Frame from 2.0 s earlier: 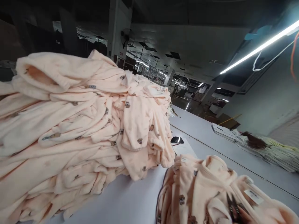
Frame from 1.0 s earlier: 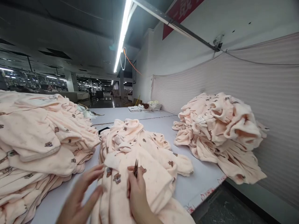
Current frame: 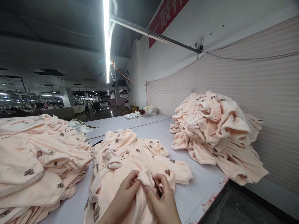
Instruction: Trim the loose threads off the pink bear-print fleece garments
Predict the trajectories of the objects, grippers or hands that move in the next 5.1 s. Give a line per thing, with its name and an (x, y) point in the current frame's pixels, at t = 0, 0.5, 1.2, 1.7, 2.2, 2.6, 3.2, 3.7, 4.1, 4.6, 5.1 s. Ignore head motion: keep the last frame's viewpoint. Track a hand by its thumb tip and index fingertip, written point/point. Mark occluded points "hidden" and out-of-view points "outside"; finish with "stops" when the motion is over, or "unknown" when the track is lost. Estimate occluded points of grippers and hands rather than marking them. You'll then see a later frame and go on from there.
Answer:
black thread snips: (158, 189) (154, 209) (155, 198) (152, 201) (153, 199) (154, 197) (154, 198) (158, 193) (167, 189) (160, 200) (155, 199)
pink bear-print fleece garment: (138, 177) (135, 188) (135, 189) (134, 188) (134, 189) (135, 190) (136, 189) (136, 188) (134, 188) (133, 191) (133, 188)
left hand: (143, 179)/(146, 178) (130, 204)/(131, 201) (135, 194)/(136, 190) (131, 184)/(137, 178) (131, 185)/(137, 177) (133, 184)/(138, 176) (133, 184)/(140, 177) (131, 180)/(135, 172) (149, 204)/(150, 203) (115, 190)/(116, 187) (124, 193)/(126, 195)
right hand: (149, 188)/(151, 182) (152, 203)/(148, 202) (153, 197)/(150, 195) (148, 197)/(145, 193) (151, 198)/(148, 193) (151, 194)/(148, 193) (150, 198)/(146, 193) (153, 190)/(151, 189) (163, 182)/(162, 189) (155, 199)/(153, 200) (147, 194)/(148, 190)

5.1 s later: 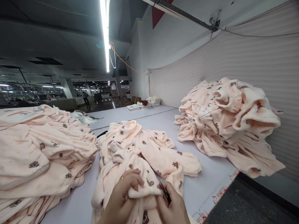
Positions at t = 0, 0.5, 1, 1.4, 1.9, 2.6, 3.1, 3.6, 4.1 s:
black thread snips: (164, 192) (162, 203) (156, 199) (155, 184) (151, 191) (151, 191) (150, 191) (175, 196) (173, 198)
pink bear-print fleece garment: (139, 177) (138, 178) (139, 179) (138, 178) (138, 179) (137, 181) (137, 182) (138, 185) (133, 187)
left hand: (135, 193)/(137, 195) (134, 205)/(136, 216) (135, 208)/(138, 216) (135, 183)/(135, 183) (133, 174)/(132, 180) (135, 173)/(135, 181) (137, 175)/(137, 182) (126, 169)/(126, 172) (102, 174)/(105, 178)
right hand: (159, 191)/(159, 186) (156, 207)/(155, 203) (155, 200)/(152, 203) (157, 189)/(154, 188) (148, 192)/(144, 186) (151, 193)/(147, 185) (149, 194)/(144, 189) (170, 193)/(174, 197) (168, 202)/(168, 202)

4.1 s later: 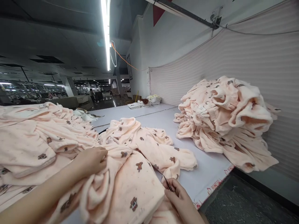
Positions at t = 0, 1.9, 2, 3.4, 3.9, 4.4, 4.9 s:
black thread snips: (169, 185) (152, 188) (152, 186) (149, 185) (150, 184) (164, 180) (157, 191)
left hand: (105, 163)/(107, 167) (131, 173)/(134, 172) (132, 173)/(133, 172) (138, 174)/(140, 172) (138, 173)/(141, 170) (121, 154)/(121, 155) unknown
right hand: (164, 188)/(164, 188) (147, 189)/(146, 183) (149, 188)/(146, 182) (148, 189)/(146, 184) (149, 185)/(146, 182) (158, 180)/(158, 181) (149, 192)/(150, 187)

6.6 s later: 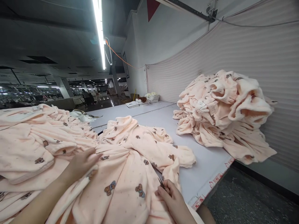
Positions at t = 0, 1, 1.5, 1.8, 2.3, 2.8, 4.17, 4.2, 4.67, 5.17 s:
black thread snips: (162, 184) (152, 186) (157, 193) (150, 193) (150, 193) (149, 193) (154, 183) (156, 181) (154, 181) (149, 182)
left hand: (101, 153)/(93, 161) (128, 195)/(132, 180) (129, 193)/(129, 200) (128, 195)/(129, 200) (128, 193)/(128, 199) (128, 195)/(124, 198) (128, 177)/(126, 169) (126, 176)/(123, 167) (133, 200)/(135, 201) (93, 158)/(94, 160)
right hand: (158, 186)/(162, 193) (146, 190)/(145, 189) (150, 202)/(151, 196) (148, 195)/(143, 191) (146, 193)/(142, 188) (146, 194)/(141, 187) (150, 181)/(147, 180) (152, 179)/(149, 179) (149, 182)/(151, 185) (143, 183)/(146, 185)

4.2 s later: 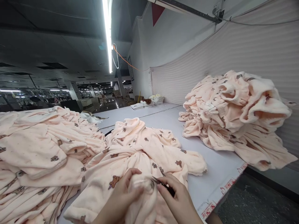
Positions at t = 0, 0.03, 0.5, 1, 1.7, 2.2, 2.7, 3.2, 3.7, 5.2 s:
black thread snips: (164, 185) (166, 183) (163, 184) (158, 184) (153, 159) (142, 205) (161, 202) (156, 204) (153, 200) (155, 197)
pink bear-print fleece garment: (139, 175) (139, 176) (138, 177) (137, 180) (135, 182) (136, 183) (137, 184) (137, 184) (135, 183) (131, 185)
left hand: (139, 178)/(135, 170) (137, 176)/(132, 168) (143, 201)/(145, 203) (103, 158)/(103, 160) (130, 208)/(139, 192) (128, 199)/(129, 187) (132, 213)/(138, 210) (130, 191)/(136, 184) (130, 191)/(136, 185) (127, 198)/(133, 190)
right hand: (160, 183)/(157, 182) (162, 181)/(159, 181) (158, 184)/(161, 187) (152, 185)/(156, 187) (146, 164)/(148, 161) (138, 210)/(140, 203) (156, 200)/(153, 200) (150, 205)/(147, 200) (148, 202)/(144, 199) (147, 200)/(147, 194)

